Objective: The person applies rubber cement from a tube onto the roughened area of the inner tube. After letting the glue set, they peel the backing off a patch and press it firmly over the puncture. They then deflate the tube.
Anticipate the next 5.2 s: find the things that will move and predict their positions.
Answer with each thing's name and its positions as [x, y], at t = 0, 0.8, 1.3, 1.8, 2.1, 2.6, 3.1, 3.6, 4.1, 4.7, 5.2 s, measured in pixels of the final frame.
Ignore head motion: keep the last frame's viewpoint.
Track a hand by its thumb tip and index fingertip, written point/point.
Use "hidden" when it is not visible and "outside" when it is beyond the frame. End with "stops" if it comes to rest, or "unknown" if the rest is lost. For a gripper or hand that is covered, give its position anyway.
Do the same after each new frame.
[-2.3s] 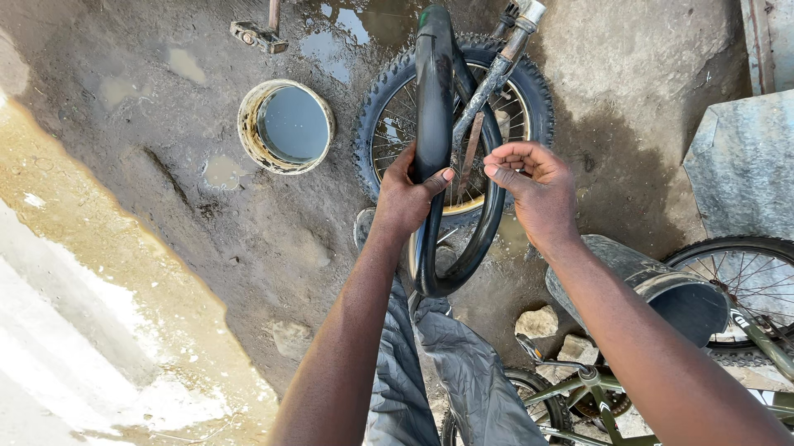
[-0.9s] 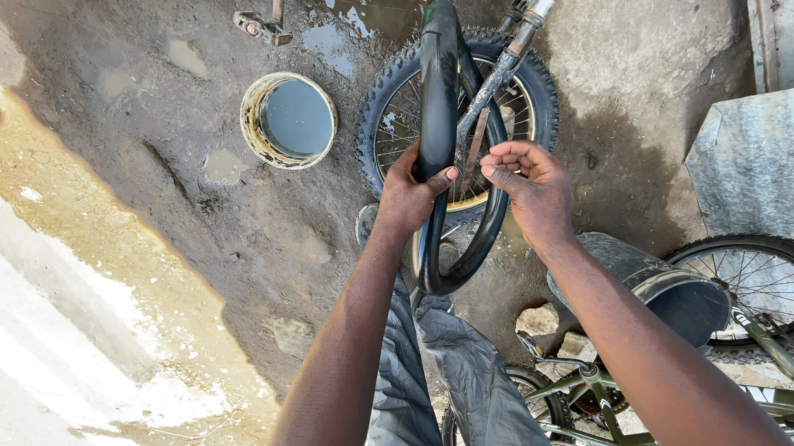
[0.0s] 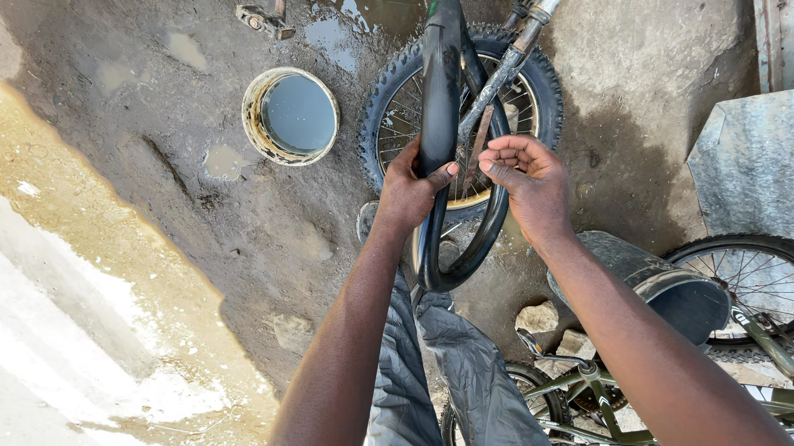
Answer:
black bicycle inner tube: [439, 129] [438, 129] [440, 130] [438, 129] [438, 132] [437, 135] [439, 141] [446, 140] [439, 142] stops
left hand: [460, 160]/[435, 129] [457, 162]/[432, 131] [462, 161]/[433, 131] [456, 161]/[433, 133] [455, 167]/[435, 140] [456, 170]/[441, 151] [457, 177]/[446, 167] [464, 176]/[450, 166] [456, 177]/[440, 166] [451, 181]/[437, 171] [454, 185]/[441, 180]
right hand: [480, 163]/[491, 144] [473, 152]/[484, 135] [475, 153]/[486, 136] [509, 144]/[524, 157] [533, 143]/[536, 162] [549, 150]/[552, 148] [567, 137]/[573, 134] [533, 147]/[544, 140] [504, 167]/[510, 159] [550, 138]/[548, 134] outside

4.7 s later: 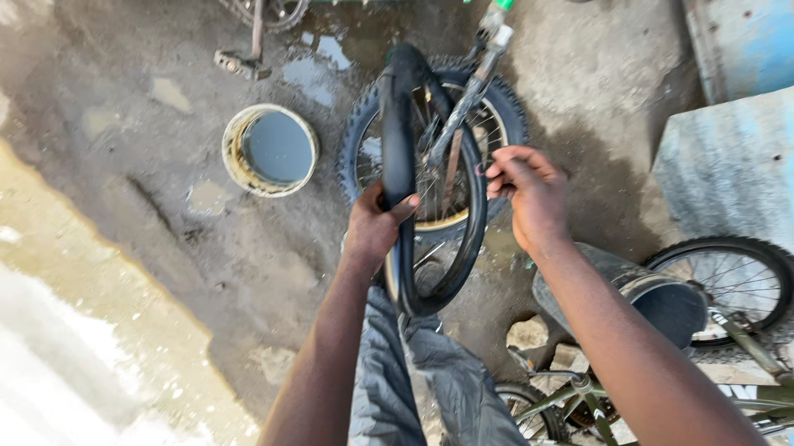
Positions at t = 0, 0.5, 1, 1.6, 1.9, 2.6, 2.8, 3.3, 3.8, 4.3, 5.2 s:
black bicycle inner tube: [398, 166] [397, 169] [396, 176] [396, 173] [401, 171] [402, 177] [404, 175] [412, 174] [405, 175] [427, 180] [435, 181]
green rubber cement tube: hidden [773, 27] [437, 223] [442, 232] [444, 233] [438, 229] [447, 231] [456, 228] [463, 223] [477, 210] [467, 207]
left hand: [415, 201]/[402, 193] [418, 204]/[406, 201] [424, 217]/[410, 196] [419, 215]/[406, 200] [419, 213]/[406, 199] [420, 216]/[407, 203] [425, 219]/[408, 205] [434, 217]/[420, 200] [427, 221]/[415, 206] [438, 227]/[419, 205] [435, 237]/[418, 209]
right hand: [499, 156]/[497, 153] outside/[754, 17] [443, 219]/[436, 210] [446, 225]/[432, 221] [444, 230]/[438, 220] [444, 226]/[431, 225] [440, 235]/[437, 225] [442, 235]/[450, 216] [449, 234]/[456, 214] [471, 225]/[473, 198] [459, 210]/[456, 198]

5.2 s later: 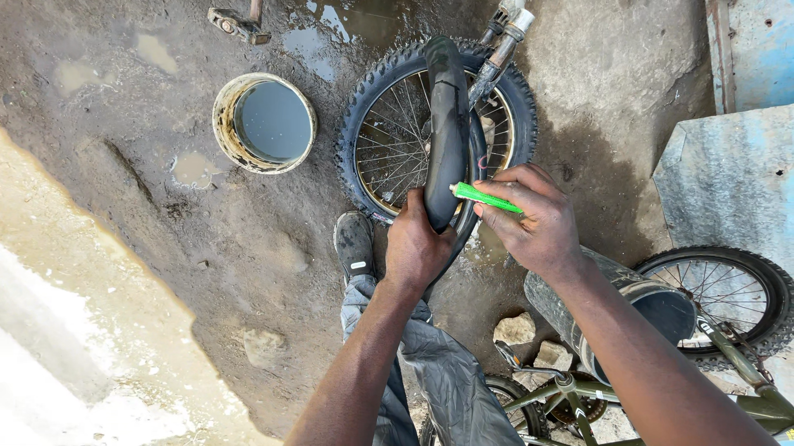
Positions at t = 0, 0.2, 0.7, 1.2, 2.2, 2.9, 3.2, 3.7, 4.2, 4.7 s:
green rubber cement tube: [486, 198] [488, 200] [483, 212] [472, 215] [486, 201] [475, 210] [469, 219] [462, 209] [466, 220] [458, 219]
right hand: [477, 201]/[476, 187] [479, 200]/[480, 189] [475, 209]/[474, 204] [465, 212]/[460, 203] [477, 208]/[481, 189] [465, 211]/[459, 199] [457, 219]/[441, 193] [470, 213]/[440, 179] [471, 226]/[441, 194] [464, 223]/[431, 188]

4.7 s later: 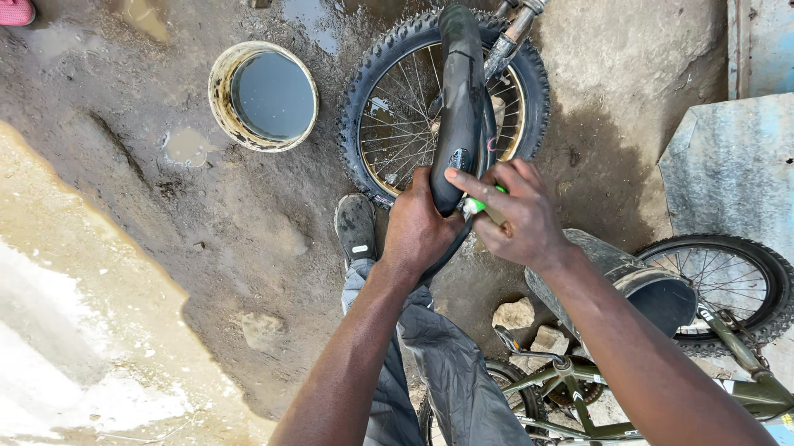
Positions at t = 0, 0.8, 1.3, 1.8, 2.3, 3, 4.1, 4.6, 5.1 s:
green rubber cement tube: [479, 203] [479, 205] [479, 201] [480, 189] [483, 188] [474, 208] [472, 219] [464, 207] [462, 197]
right hand: [484, 208]/[451, 170] [480, 208]/[452, 176] [479, 206]/[457, 168] [484, 195]/[458, 153] [491, 195]/[466, 154] [477, 216]/[450, 178] [473, 222]/[451, 183] [476, 212]/[450, 172] [476, 202]/[449, 161]

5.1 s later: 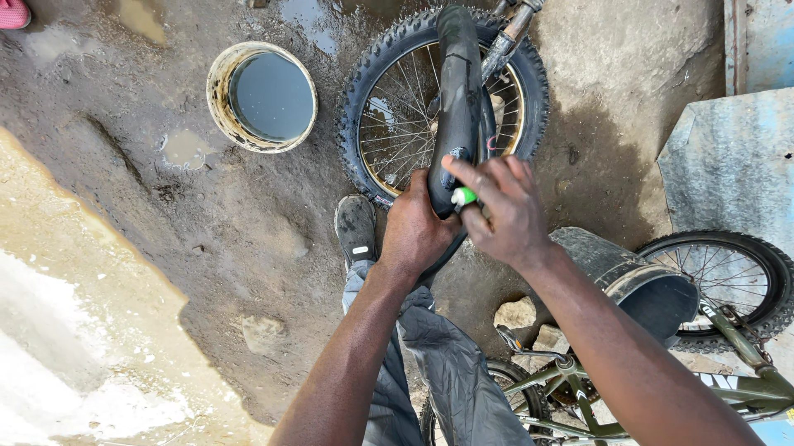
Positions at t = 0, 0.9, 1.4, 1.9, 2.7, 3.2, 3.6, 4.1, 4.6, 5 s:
black bicycle inner tube: [454, 142] [453, 146] [449, 143] [457, 144] [455, 143] [447, 140] [441, 142] stops
green rubber cement tube: [465, 196] [470, 222] [477, 206] [469, 208] [472, 225] [459, 214] [463, 211] [464, 195] stops
left hand: [453, 214]/[436, 179] [457, 207]/[438, 177] [471, 197]/[446, 175] [476, 197]/[450, 177] [468, 205]/[444, 181] [461, 201]/[437, 178] [457, 190]/[431, 166] [456, 181]/[432, 165] [454, 176]/[432, 162] [456, 175]/[440, 156]
right hand: [480, 200]/[453, 159] [485, 226]/[461, 196] [477, 221]/[474, 205] [466, 209]/[461, 202] [476, 211]/[465, 214] [462, 223]/[463, 209] [467, 199]/[464, 192] [469, 189]/[462, 189] [476, 191]/[467, 194] [469, 192]/[457, 211]

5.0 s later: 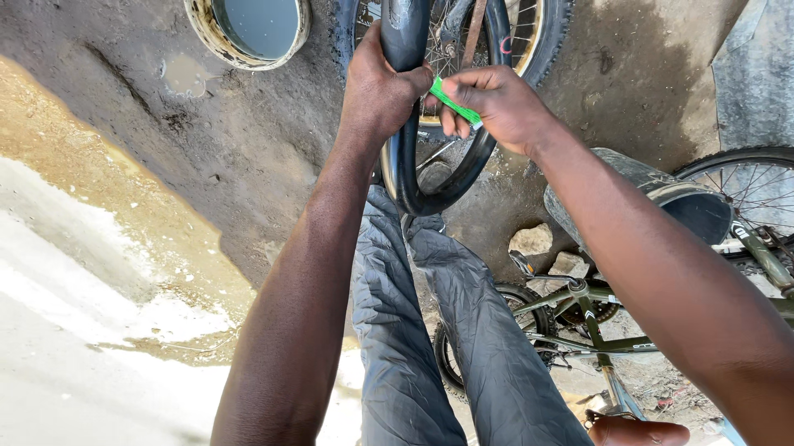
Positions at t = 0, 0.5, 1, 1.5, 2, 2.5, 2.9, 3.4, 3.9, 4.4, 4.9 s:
black bicycle inner tube: [404, 25] [415, 41] [425, 48] [410, 22] [421, 9] [405, 17] [415, 5] outside outside [446, 13] [449, 30]
green rubber cement tube: [455, 103] [672, 14] [643, 23] stops
left hand: [427, 67]/[410, 47] [425, 93]/[406, 56] [421, 110]/[410, 70] [417, 90]/[397, 53] [428, 77]/[406, 33] [408, 96]/[391, 54] [416, 94]/[396, 56] [424, 77]/[404, 29] [447, 73]/[415, 33] [446, 95]/[425, 53] [446, 105]/[429, 68]
right hand: [442, 87]/[434, 112] [703, 1]/outside outside [487, 28]/[501, 25] [501, 51]/[500, 58] outside outside/[465, 13] outside outside [486, 23]/[498, 18] outside

